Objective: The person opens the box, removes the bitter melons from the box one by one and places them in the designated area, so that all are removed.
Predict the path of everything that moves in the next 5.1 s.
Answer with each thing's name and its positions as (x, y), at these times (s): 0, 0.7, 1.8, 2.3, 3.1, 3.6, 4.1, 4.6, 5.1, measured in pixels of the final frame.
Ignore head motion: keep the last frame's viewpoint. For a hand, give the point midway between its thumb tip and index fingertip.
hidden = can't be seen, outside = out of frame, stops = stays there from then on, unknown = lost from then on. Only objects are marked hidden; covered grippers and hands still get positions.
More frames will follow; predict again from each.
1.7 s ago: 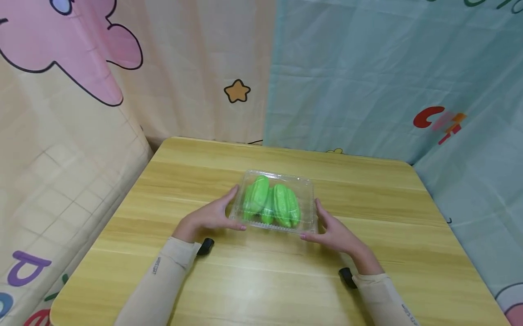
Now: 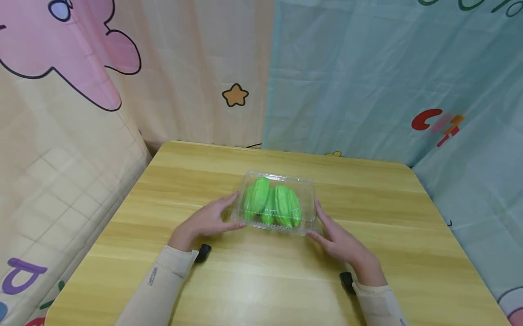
left hand: (239, 208) (239, 207) (240, 206) (239, 203) (241, 201) (242, 202) (239, 200) (240, 206) (241, 196)
right hand: (311, 216) (309, 218) (311, 226) (313, 224) (312, 223) (314, 223) (316, 222) (321, 220) (324, 213)

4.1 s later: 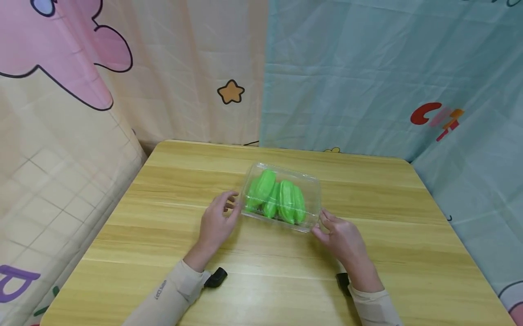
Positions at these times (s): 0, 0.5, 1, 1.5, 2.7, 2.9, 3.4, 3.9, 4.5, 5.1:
left hand: (237, 200) (238, 206) (239, 196) (239, 175) (246, 165) (247, 167) (246, 170) (241, 168) (246, 199) (248, 212)
right hand: (316, 220) (321, 219) (324, 212) (332, 190) (319, 167) (317, 170) (314, 175) (320, 174) (304, 184) (293, 206)

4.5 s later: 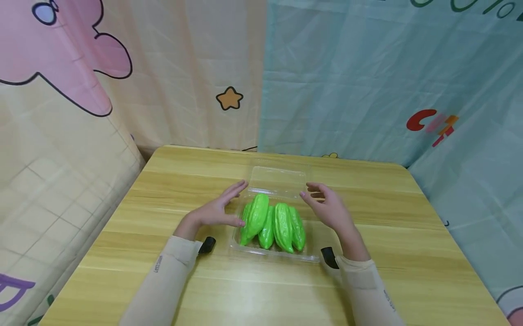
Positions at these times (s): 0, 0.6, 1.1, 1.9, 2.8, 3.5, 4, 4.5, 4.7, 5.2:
green bitter melon: (283, 226) (283, 226) (286, 222) (282, 221) (299, 206) (353, 194) (374, 201) (377, 204) stops
left hand: (244, 204) (247, 217) (247, 215) (244, 216) (239, 216) unknown
right hand: (302, 189) (291, 211) (279, 214) (278, 216) (295, 201) (353, 191) (376, 201) (381, 203) stops

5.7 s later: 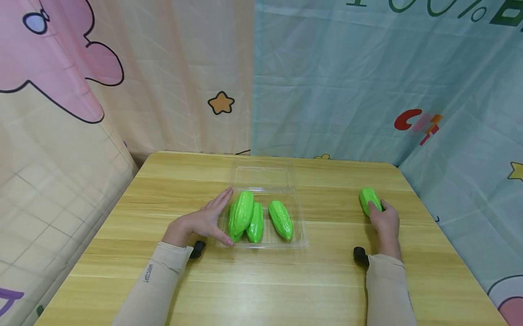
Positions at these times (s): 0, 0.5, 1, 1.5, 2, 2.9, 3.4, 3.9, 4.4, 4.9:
right hand: (379, 201) (384, 197) (384, 184) (371, 176) (348, 177) (308, 190) (289, 202) (282, 207) (276, 214) (275, 219)

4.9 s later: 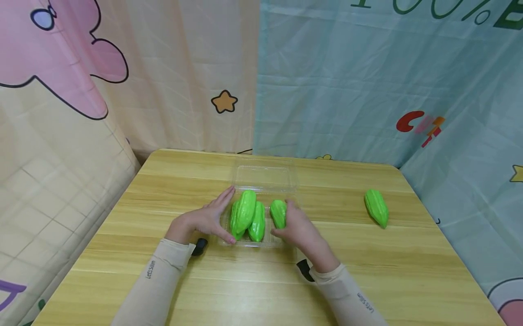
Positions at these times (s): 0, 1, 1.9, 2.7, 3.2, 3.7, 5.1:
green bitter melon: (279, 215) (274, 217) (287, 199) (322, 183) (334, 184) (348, 191) (359, 203)
right hand: (277, 218) (273, 222) (285, 203) (323, 187) (336, 188) (348, 195) (362, 209)

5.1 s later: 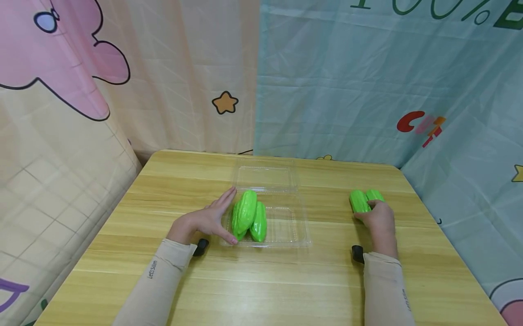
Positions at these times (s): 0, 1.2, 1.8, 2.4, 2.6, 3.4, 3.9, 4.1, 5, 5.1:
right hand: (363, 210) (361, 187) (350, 181) (327, 185) (318, 186) (286, 200) (268, 212) (263, 215) (259, 218) (259, 219)

